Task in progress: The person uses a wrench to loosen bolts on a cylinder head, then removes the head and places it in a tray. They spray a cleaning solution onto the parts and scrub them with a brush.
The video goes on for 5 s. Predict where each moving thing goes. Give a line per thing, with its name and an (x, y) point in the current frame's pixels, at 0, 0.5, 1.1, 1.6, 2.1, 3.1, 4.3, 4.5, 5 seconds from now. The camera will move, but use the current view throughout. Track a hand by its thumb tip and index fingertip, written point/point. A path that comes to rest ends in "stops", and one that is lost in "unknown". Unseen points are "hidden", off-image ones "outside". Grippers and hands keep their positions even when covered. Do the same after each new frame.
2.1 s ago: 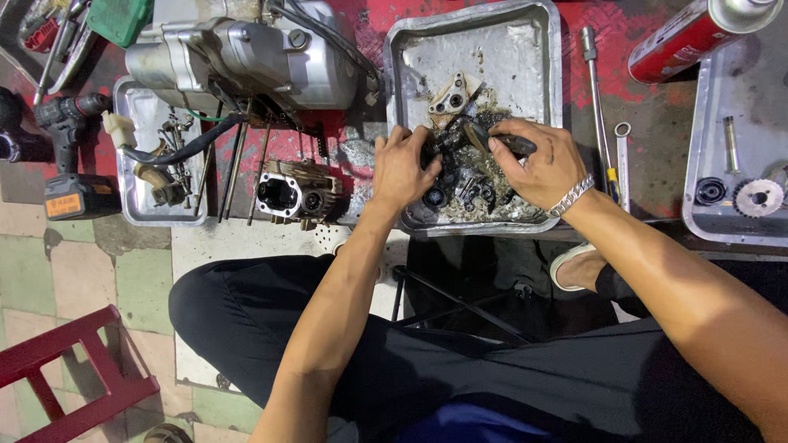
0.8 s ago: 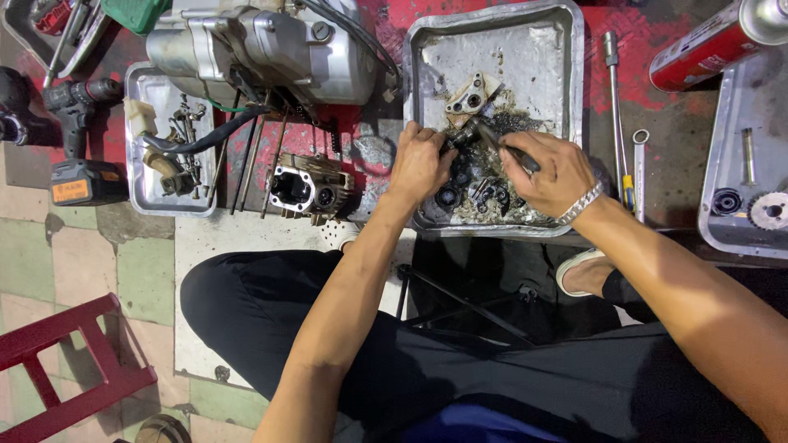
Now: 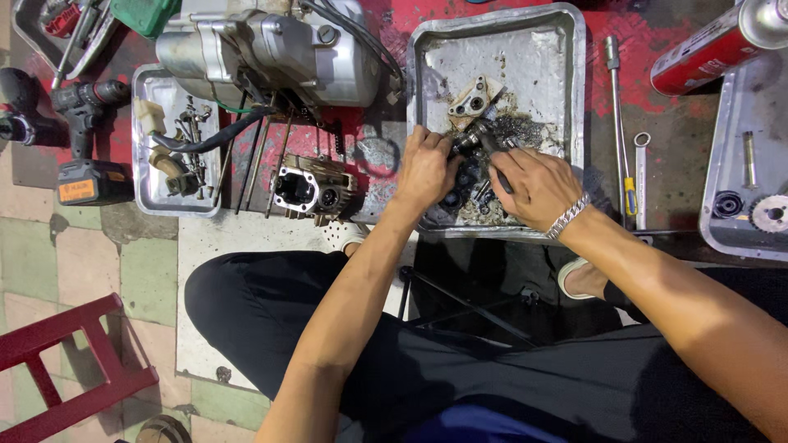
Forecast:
dark-handled cleaning brush: (495, 155) (494, 156) (494, 149) (510, 150) (496, 155) (479, 170) (479, 167) stops
dark oily camshaft: (467, 143) (468, 142) (466, 146) (467, 147) (460, 159) (458, 166) stops
left hand: (458, 159)/(450, 141) (460, 161)/(454, 144) (460, 163)/(454, 144) (460, 165)/(455, 141) (462, 176)/(451, 151) (461, 183)/(452, 154) stops
right hand: (493, 173)/(496, 162) (494, 170)/(499, 159) (497, 161)/(500, 148) (508, 151)/(511, 145) (489, 156)/(494, 148) (482, 185)/(477, 168) (477, 175)/(481, 164) (477, 172)/(477, 160) (476, 168)/(479, 155)

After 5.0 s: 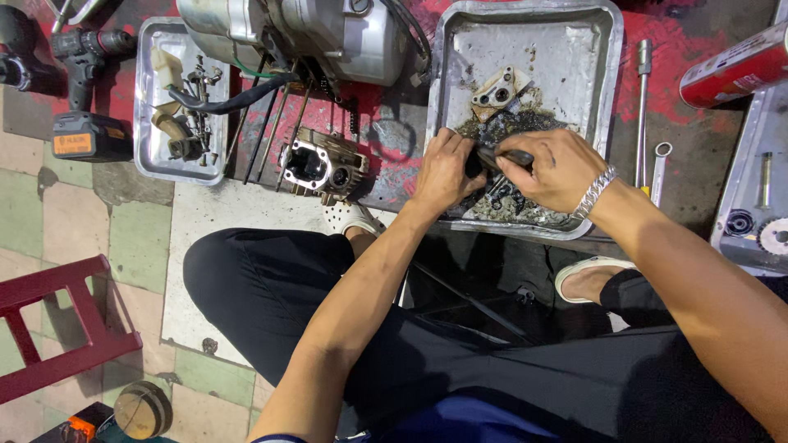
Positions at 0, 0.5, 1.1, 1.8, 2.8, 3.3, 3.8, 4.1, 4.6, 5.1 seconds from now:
dark-handled cleaning brush: (502, 158) (504, 161) (508, 164) (512, 156) (604, 129) (623, 134) (534, 145) (520, 162) (517, 143) (518, 145)
dark oily camshaft: (475, 160) (478, 161) (481, 162) (481, 161) (512, 141) (502, 120) (465, 150) (470, 143) (480, 140) (481, 141)
left hand: (481, 179)/(473, 147) (483, 183)/(474, 150) (484, 183)/(474, 151) (483, 180)/(475, 150) (513, 166)/(503, 126) (505, 139)/(494, 112) (462, 165)/(453, 143) (465, 146)/(448, 146) (478, 141)/(463, 148) (479, 143)/(460, 143)
right hand: (500, 162)/(503, 149) (502, 165)/(504, 151) (507, 172)/(507, 161) (516, 161)/(515, 147) (602, 122)/(605, 118) (615, 133)/(622, 130) (534, 146)/(533, 133) (517, 166)/(522, 151) (515, 157)/(520, 139) (516, 156)/(521, 139)

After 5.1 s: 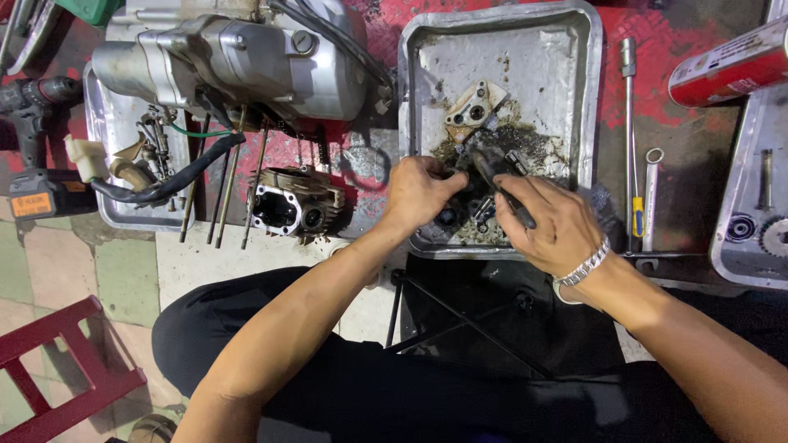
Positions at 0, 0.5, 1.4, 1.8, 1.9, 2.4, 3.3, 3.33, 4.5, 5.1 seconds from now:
dark-handled cleaning brush: (501, 188) (497, 192) (505, 197) (502, 199) (510, 195) (512, 204) (518, 199) (517, 198) (510, 202) (514, 195)
left hand: (462, 178)/(443, 176) (464, 181)/(443, 175) (453, 193)/(443, 174) (451, 194)/(442, 163) (451, 194)/(442, 163) (453, 193)/(443, 167) (459, 199)/(460, 163) stops
right hand: (500, 201)/(504, 182) (496, 207)/(498, 187) (506, 213)/(503, 189) (506, 211)/(504, 190) (508, 206)/(506, 185) (511, 206)/(509, 188) (517, 216)/(517, 192) (519, 216)/(520, 191) (512, 214)/(509, 190) (511, 208)/(511, 184)

